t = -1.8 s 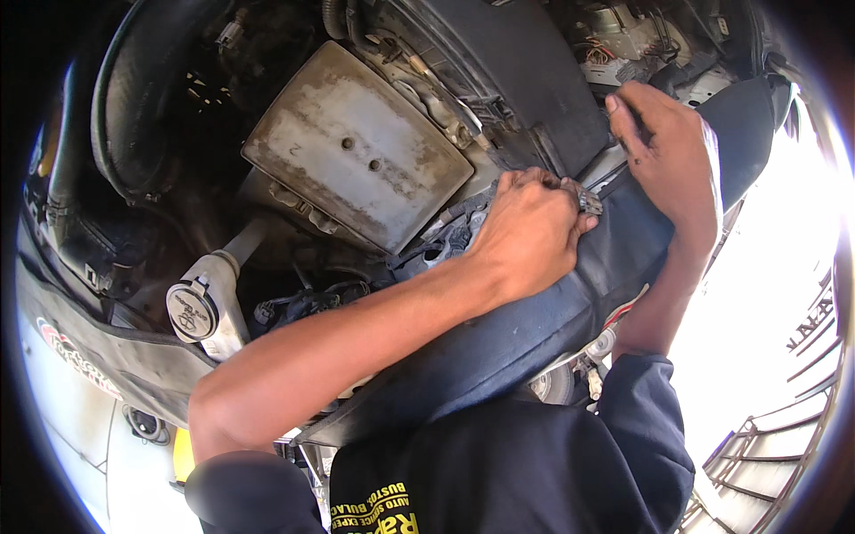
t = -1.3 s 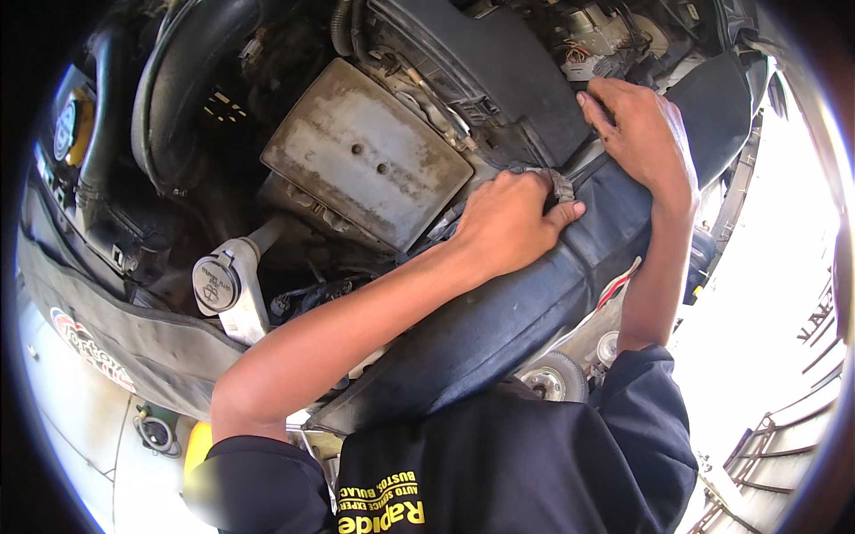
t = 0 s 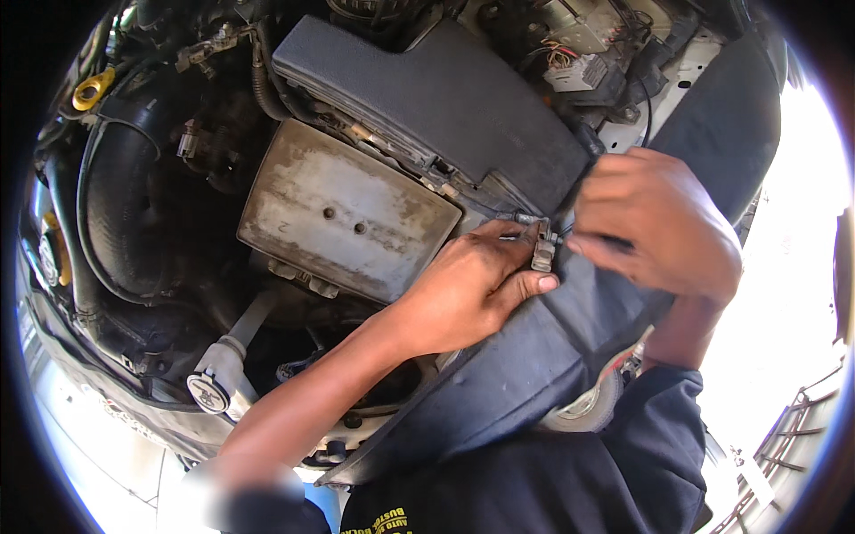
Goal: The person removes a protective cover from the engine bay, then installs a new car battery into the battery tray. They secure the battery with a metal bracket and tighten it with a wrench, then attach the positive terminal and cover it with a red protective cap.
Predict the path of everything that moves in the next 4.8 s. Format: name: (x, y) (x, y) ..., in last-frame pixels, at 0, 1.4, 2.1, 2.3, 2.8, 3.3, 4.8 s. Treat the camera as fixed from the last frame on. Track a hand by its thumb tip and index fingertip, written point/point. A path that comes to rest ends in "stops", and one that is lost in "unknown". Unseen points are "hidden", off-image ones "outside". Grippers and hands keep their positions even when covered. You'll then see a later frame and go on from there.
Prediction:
black fender cover: (574, 327) (591, 344) (584, 324) (586, 320) (589, 317) (591, 313) (528, 374)
left hand: (553, 283)/(530, 257) (604, 211)/(587, 181) (606, 213)/(588, 176) (617, 202)/(600, 165) (590, 183)/(588, 168) (574, 216)/(584, 178) outside
right hand: (588, 253)/(608, 238) (617, 308)/(635, 273) (638, 182)/(645, 171) (637, 168)/(643, 161) (616, 170)/(625, 162) (615, 169)/(628, 149) (707, 360)/(709, 353)

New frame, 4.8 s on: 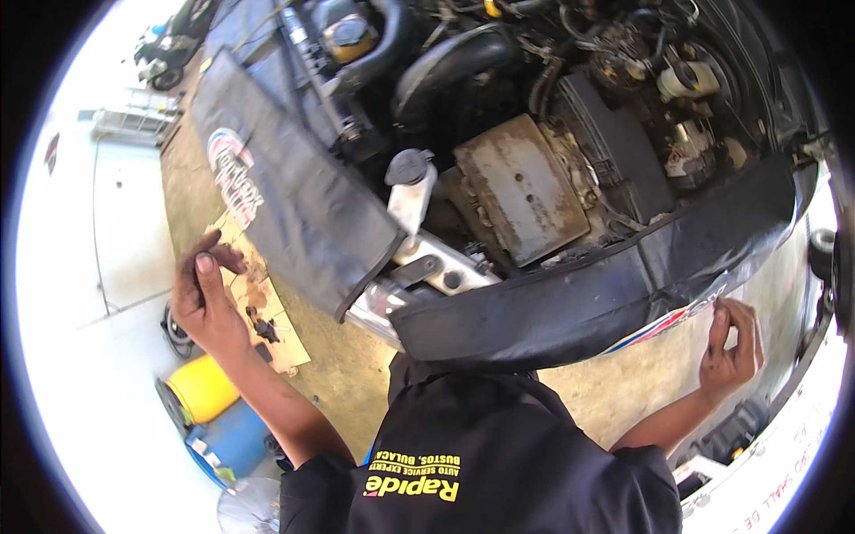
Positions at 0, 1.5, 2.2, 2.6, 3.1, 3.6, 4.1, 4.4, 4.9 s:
black car battery with orange label: hidden (252, 355) (252, 355) (252, 355) (251, 352) (236, 372) (179, 428) (191, 432) (316, 442)
left hand: (207, 255)/(218, 235) (292, 418)/(297, 413) (269, 381)/(276, 393) (257, 381)/(261, 383) (249, 381)/(254, 383) (256, 379)/(258, 377) (234, 359)/(238, 353) (258, 354)/(265, 346) (345, 370)/(358, 360)
right hand: (724, 306)/(725, 301) (368, 317)/(372, 313) (262, 342)/(266, 332) (245, 354)/(248, 347) (251, 356)/(254, 356) (218, 387)/(223, 386) (177, 435)/(186, 435) (187, 437)/(203, 444) (244, 488)/(267, 502)

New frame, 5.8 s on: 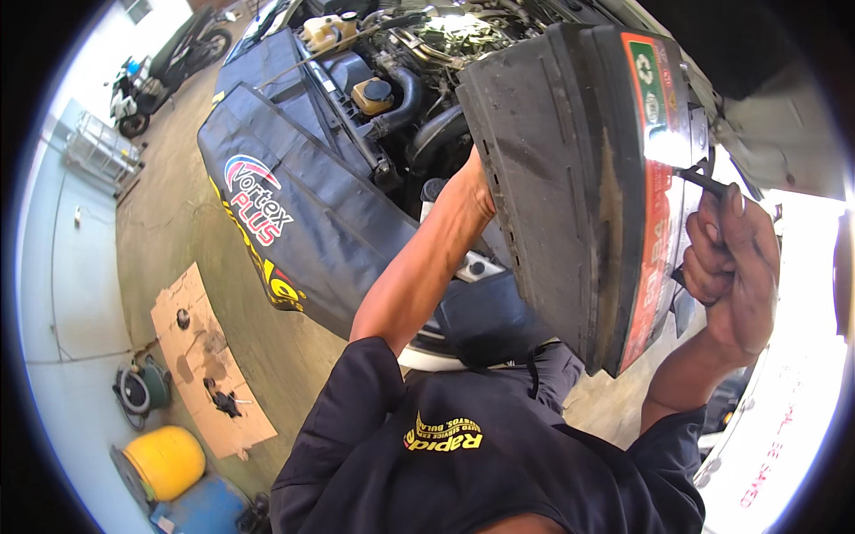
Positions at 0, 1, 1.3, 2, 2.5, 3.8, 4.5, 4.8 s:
black car battery with orange label: (601, 194) (541, 180) (544, 196) (526, 201) (515, 206) (509, 207) (508, 223) (508, 226)
left hand: (480, 128)/(506, 135) (478, 160)/(510, 161) (475, 171)/(509, 177) (464, 203)/(492, 189) (466, 208)/(496, 197) (446, 189)/(461, 188) (424, 189)/(433, 191) (429, 196)/(438, 198)
right hand: (741, 184)/(711, 237) (593, 131)/(591, 154) (588, 142)/(589, 167) (532, 161)/(544, 178) (512, 172)/(524, 184) (502, 178)/(511, 194) (506, 188)/(509, 198) (509, 191)/(517, 200)

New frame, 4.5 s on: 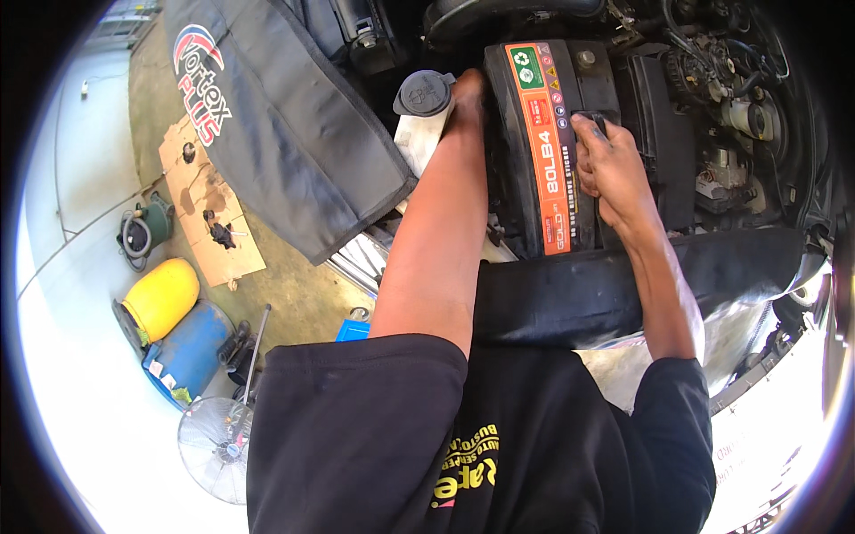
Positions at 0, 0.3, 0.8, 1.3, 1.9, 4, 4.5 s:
left hand: (466, 55)/(480, 58) (472, 63)/(485, 68) (474, 62)/(486, 67) (476, 56)/(481, 62) (483, 67)/(482, 71) (614, 234)/(610, 210) (603, 292)/(608, 269)
right hand: (575, 122)/(572, 139) (577, 127)/(582, 149) (578, 125)/(580, 146) (571, 113)/(561, 137) (567, 109)/(564, 139) (679, 240)/(687, 243) (668, 252)/(677, 222)

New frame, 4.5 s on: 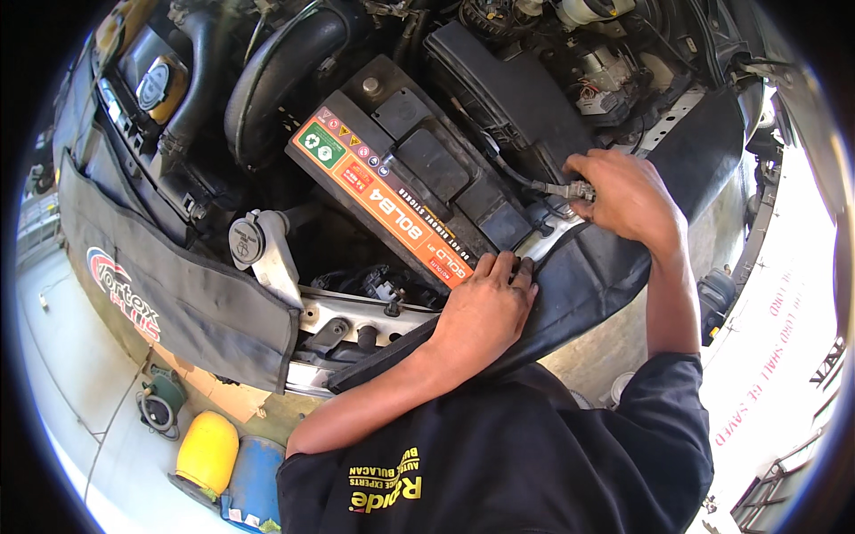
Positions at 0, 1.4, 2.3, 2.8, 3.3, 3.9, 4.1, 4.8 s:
metal battery cable clamp: (576, 191) (520, 202) stops
left hand: (530, 290)/(526, 262) (367, 185)/(371, 162) (393, 296)/(401, 266) (433, 350)/(432, 330) (422, 350)/(417, 336) (414, 349)/(404, 336) (419, 358)/(408, 348) (408, 336)/(405, 322)
right hand: (583, 203)/(576, 165) (448, 35)/(445, 13) (411, 19)/(407, 6) outside unknown

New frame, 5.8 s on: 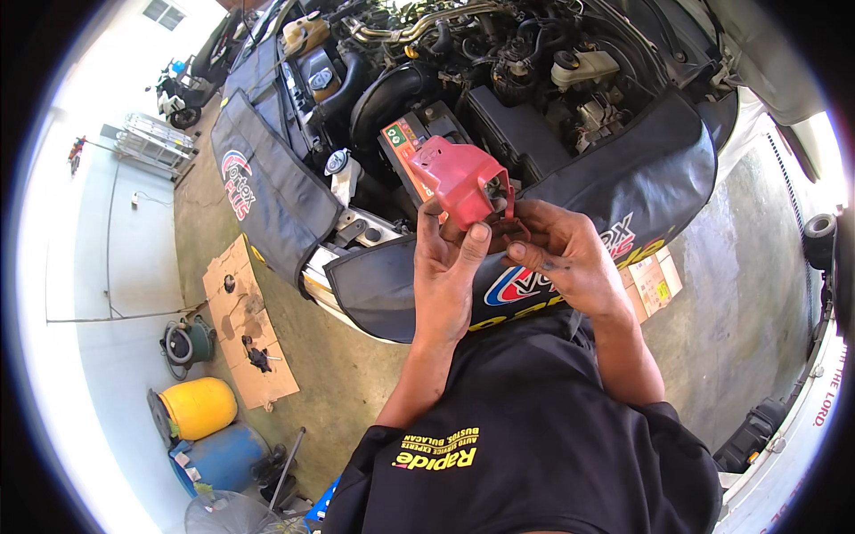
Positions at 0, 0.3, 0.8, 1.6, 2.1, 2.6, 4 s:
red terminal cap: (464, 182) (460, 180) (475, 173) (508, 188) (507, 187) (494, 181) (452, 67)
left hand: (482, 224)/(461, 186) (484, 234)/(461, 191) (498, 225)/(495, 205) (521, 238)/(521, 219) (530, 239)/(523, 223) (522, 233)/(521, 215) (446, 92)/(449, 85)
right hand: (510, 245)/(497, 209) (515, 250)/(489, 229) (534, 227)/(499, 210) (544, 253)/(530, 223) (539, 256)/(532, 223) (532, 241)/(525, 212) (477, 70)/(471, 66)

